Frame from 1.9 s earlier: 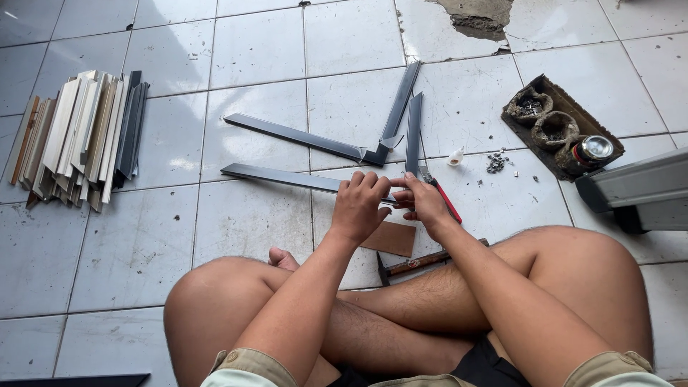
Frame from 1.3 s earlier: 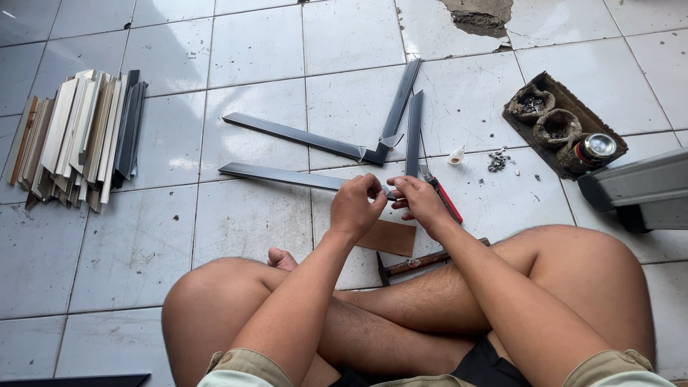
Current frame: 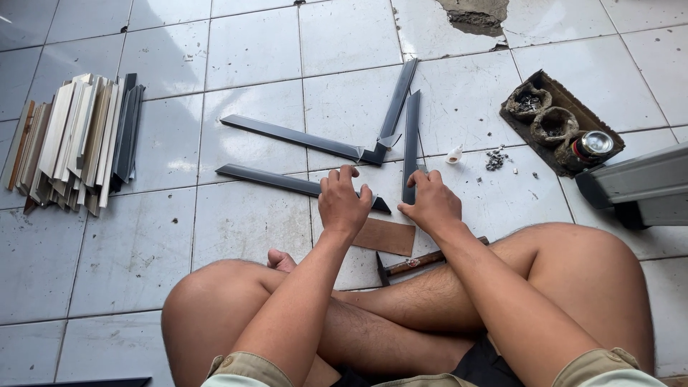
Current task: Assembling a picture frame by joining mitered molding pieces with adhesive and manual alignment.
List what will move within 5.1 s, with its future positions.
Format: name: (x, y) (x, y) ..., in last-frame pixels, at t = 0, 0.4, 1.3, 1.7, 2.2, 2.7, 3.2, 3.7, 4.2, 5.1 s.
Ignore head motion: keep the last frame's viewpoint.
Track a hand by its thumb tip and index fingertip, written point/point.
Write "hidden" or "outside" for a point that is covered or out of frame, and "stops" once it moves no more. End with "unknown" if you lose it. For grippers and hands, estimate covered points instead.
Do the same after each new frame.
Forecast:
short dark gray molding piece: (411, 148) (405, 146) (392, 150) (392, 150) (395, 151) (398, 150) (399, 150) (400, 149) (402, 148) (414, 150)
red utility knife: (444, 201) (444, 201) (447, 191) (457, 203) (465, 214) stops
left hand: (362, 189)/(354, 176) (374, 187)/(369, 181) (373, 185)/(372, 188) (374, 184)/(372, 186) (380, 186)/(380, 189) (381, 191)/(381, 192) (383, 190)/(381, 192) (381, 193)/(381, 188) (391, 208)/(385, 192) (400, 215)/(397, 223)
right hand: (405, 205)/(412, 185) (392, 198)/(406, 185) (450, 203)/(442, 194) (453, 198)/(463, 190) (398, 201)/(394, 195) (397, 203)/(400, 194) (391, 203)/(405, 193) (400, 206)/(392, 191) (396, 188)/(398, 184) (400, 185)/(400, 195)

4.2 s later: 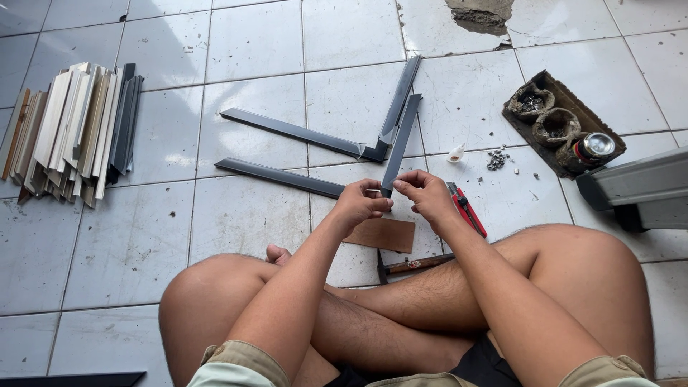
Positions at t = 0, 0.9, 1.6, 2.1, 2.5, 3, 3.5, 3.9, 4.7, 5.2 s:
long dark gray molding piece: (302, 182) (302, 182) (302, 182) (302, 186) (284, 175) (292, 178) stops
short dark gray molding piece: (401, 145) (413, 148) (425, 144) (433, 140) (418, 132) (411, 135) (399, 142) stops
left hand: (390, 205)/(383, 189) (399, 212)/(396, 220) (400, 218)/(390, 227) (375, 216)/(385, 190) (348, 194)/(357, 180) (359, 195)/(366, 181) (370, 202)/(374, 187) stops
right hand: (395, 185)/(397, 181) (399, 182)/(399, 192) (406, 173)/(408, 183) (409, 181)/(421, 181) (414, 177)/(421, 175) (406, 181)/(413, 182) (396, 191)/(400, 192) (395, 190)/(395, 205) (384, 201)/(395, 208) (400, 195)/(396, 210)

